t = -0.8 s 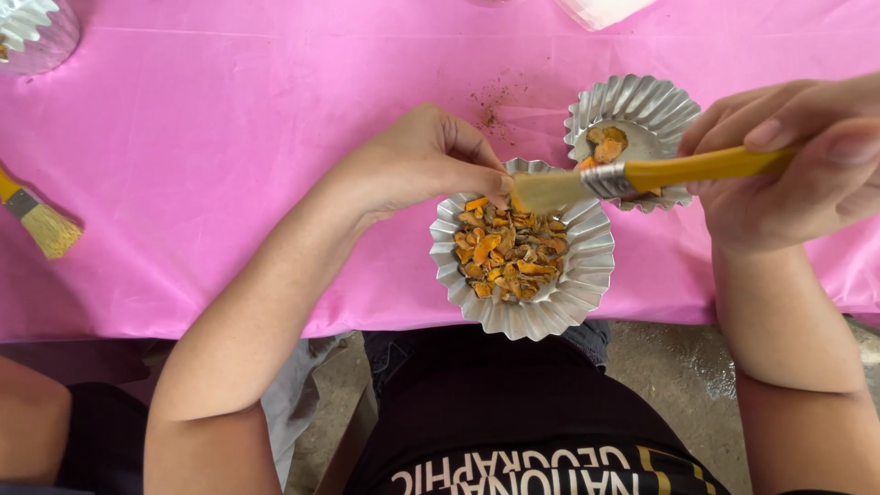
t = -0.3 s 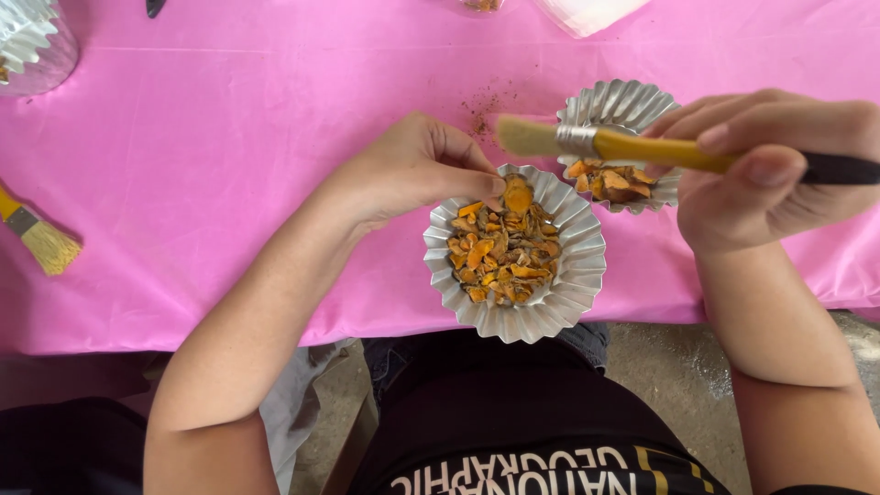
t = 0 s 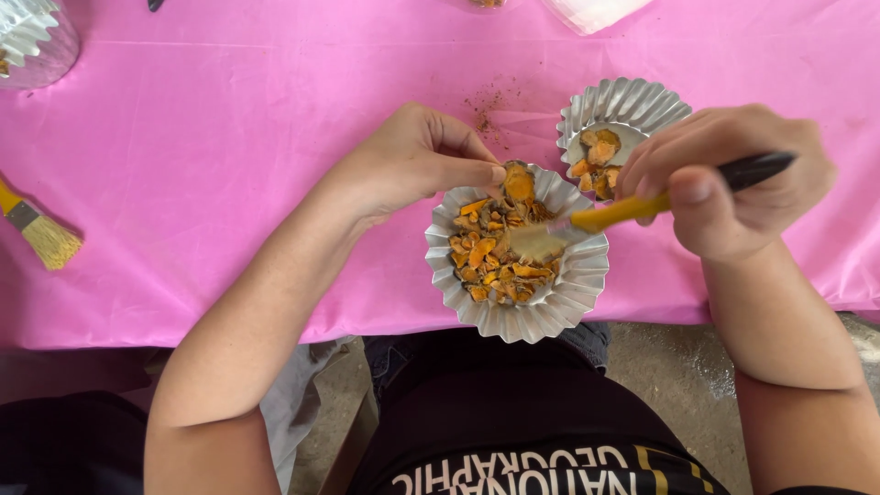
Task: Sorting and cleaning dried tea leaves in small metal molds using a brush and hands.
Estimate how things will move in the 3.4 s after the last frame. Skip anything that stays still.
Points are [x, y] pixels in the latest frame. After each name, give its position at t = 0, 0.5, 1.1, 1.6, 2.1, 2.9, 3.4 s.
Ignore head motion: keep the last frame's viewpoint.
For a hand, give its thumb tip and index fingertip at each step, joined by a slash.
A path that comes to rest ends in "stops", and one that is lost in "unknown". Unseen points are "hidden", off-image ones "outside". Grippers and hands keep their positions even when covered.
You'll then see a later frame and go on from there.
yellow-handled paintbrush: [646, 205] [654, 202] [703, 159] [742, 89] [699, 118] [722, 109] [685, 105]
dried orange root slice: [518, 183] [522, 181] [531, 181] [560, 208] [572, 256] [559, 227] [559, 244]
left hand: [501, 176]/[501, 182] [503, 176]/[502, 181] [513, 176]/[513, 181] [544, 211]/[526, 222] [561, 247]/[546, 249] [541, 227]/[518, 245] [543, 232]/[516, 250]
right hand: [704, 168]/[661, 169] [704, 177]/[664, 171] [825, 55]/[747, 102] outside/[810, 34] outside/[742, 62] outside/[788, 40] outside/[711, 66]

